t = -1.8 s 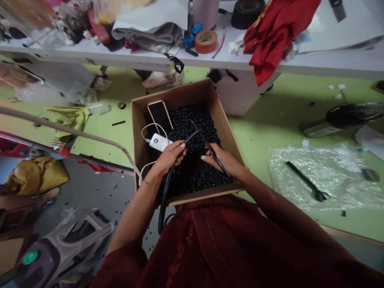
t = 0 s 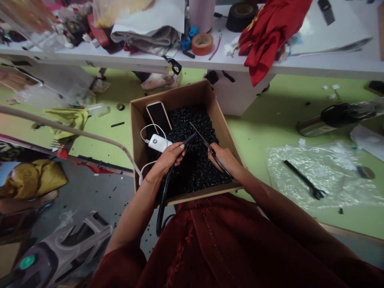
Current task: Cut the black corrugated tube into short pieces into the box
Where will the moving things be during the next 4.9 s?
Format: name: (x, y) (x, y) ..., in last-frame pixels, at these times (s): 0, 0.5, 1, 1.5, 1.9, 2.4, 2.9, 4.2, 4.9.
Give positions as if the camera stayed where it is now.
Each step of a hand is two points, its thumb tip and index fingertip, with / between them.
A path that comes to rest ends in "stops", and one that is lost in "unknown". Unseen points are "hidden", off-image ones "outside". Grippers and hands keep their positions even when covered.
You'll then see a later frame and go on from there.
large black-handled scissors: (211, 149) (211, 146) (212, 146) (211, 147) (208, 148) (204, 156) (210, 147) (207, 152) (208, 151)
left hand: (187, 145)/(188, 147) (183, 144)/(185, 143) (184, 144)/(185, 143) (185, 144)/(184, 142) (182, 140)/(186, 144) (187, 146)/(185, 145) (183, 139)/(184, 144) (183, 142)/(185, 140) (187, 145)/(191, 143)
right hand: (211, 154)/(208, 152) (210, 153)/(207, 149) (210, 153)/(208, 150) (209, 153)/(207, 149) (207, 155)/(205, 152) (204, 162)/(202, 159) (207, 154)/(206, 149) (202, 159)/(202, 150) (202, 158)/(203, 152)

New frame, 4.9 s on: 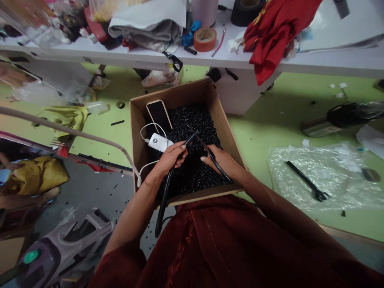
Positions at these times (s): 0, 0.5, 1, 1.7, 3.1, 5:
black corrugated tube: (168, 181) (168, 181) (168, 181) (168, 180) (169, 180) (177, 166)
large black-handled scissors: (209, 152) (210, 152) (210, 151) (211, 149) (214, 146) (208, 142)
left hand: (188, 146)/(192, 144) (187, 146)/(192, 144) (186, 145)/(191, 144) (186, 145)/(189, 143) (190, 150)/(195, 148) (172, 172)/(173, 171)
right hand: (203, 159)/(204, 152) (211, 158)/(206, 154) (211, 157)/(206, 155) (211, 156)/(209, 152) (207, 152)/(208, 147) (202, 156)/(201, 145)

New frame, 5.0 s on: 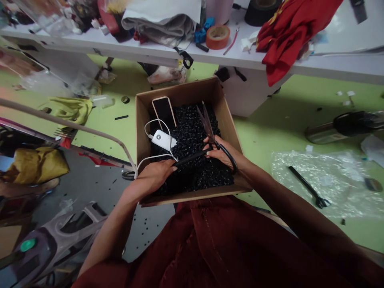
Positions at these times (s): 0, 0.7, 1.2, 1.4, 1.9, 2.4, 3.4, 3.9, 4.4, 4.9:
black corrugated tube: (180, 162) (198, 140) (189, 130) (190, 131) (190, 133) (191, 134) stops
large black-handled scissors: (213, 141) (221, 132) (214, 142) (212, 144) (211, 147) (211, 147) (211, 149) (210, 148) (212, 145) (213, 143)
left hand: (175, 168)/(176, 168) (197, 145)/(197, 142) (190, 136)/(191, 137) (190, 136)/(190, 132) (191, 139)/(192, 133) (191, 140)/(192, 134) stops
right hand: (207, 155)/(206, 143) (212, 136)/(212, 133) (205, 151)/(209, 137) (204, 153)/(207, 139) (203, 153)/(205, 140) (208, 151)/(207, 145) (212, 153)/(211, 151) (212, 153)/(210, 151) (214, 150)/(212, 148) (213, 147)/(212, 144)

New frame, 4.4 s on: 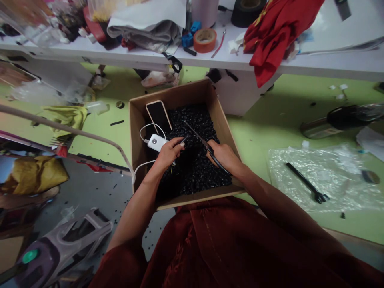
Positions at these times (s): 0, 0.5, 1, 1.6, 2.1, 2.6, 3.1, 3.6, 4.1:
right hand: (209, 153)/(208, 150) (208, 149)/(208, 146) (203, 155)/(201, 152) (206, 149)/(206, 144) (199, 155)/(202, 144) (198, 156)/(201, 146) (199, 156)/(200, 148) (205, 154)/(203, 151) (207, 150)/(207, 147)

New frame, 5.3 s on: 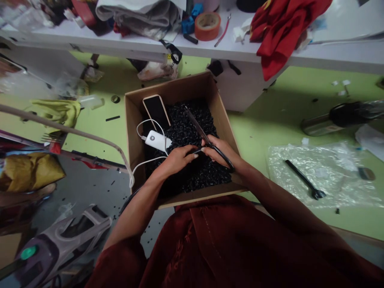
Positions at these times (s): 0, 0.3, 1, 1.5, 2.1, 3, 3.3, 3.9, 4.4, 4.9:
black corrugated tube: (193, 150) (196, 148) (178, 133) (178, 134) (178, 133) (182, 136) stops
left hand: (197, 155)/(200, 150) (193, 156)/(196, 146) (177, 141)/(177, 147) (179, 138)/(181, 143) (179, 139)/(181, 141) (182, 143)/(185, 139) (182, 143)/(185, 136) (183, 144)/(185, 136) (183, 145)/(186, 141) (181, 144)/(184, 140)
right hand: (204, 149)/(203, 147) (206, 144)/(206, 142) (200, 150)/(200, 143) (204, 145)/(205, 140) (203, 146)/(204, 140) (198, 154)/(201, 143) (198, 155)/(200, 141) (207, 150)/(205, 147) stops

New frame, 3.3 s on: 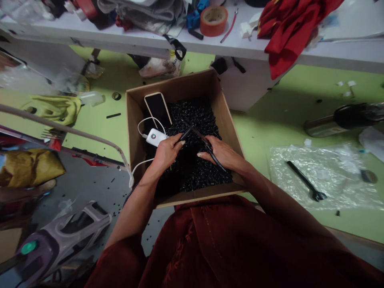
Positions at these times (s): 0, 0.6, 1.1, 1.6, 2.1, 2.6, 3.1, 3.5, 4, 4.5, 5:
right hand: (199, 154)/(202, 140) (209, 149)/(207, 146) (209, 151)/(208, 148) (210, 149)/(210, 145) (201, 149)/(205, 139) (199, 153)/(203, 142) (199, 153)/(203, 143) (200, 151)/(203, 145) (206, 150)/(206, 148) (207, 150)/(207, 149) (203, 146)/(207, 143)

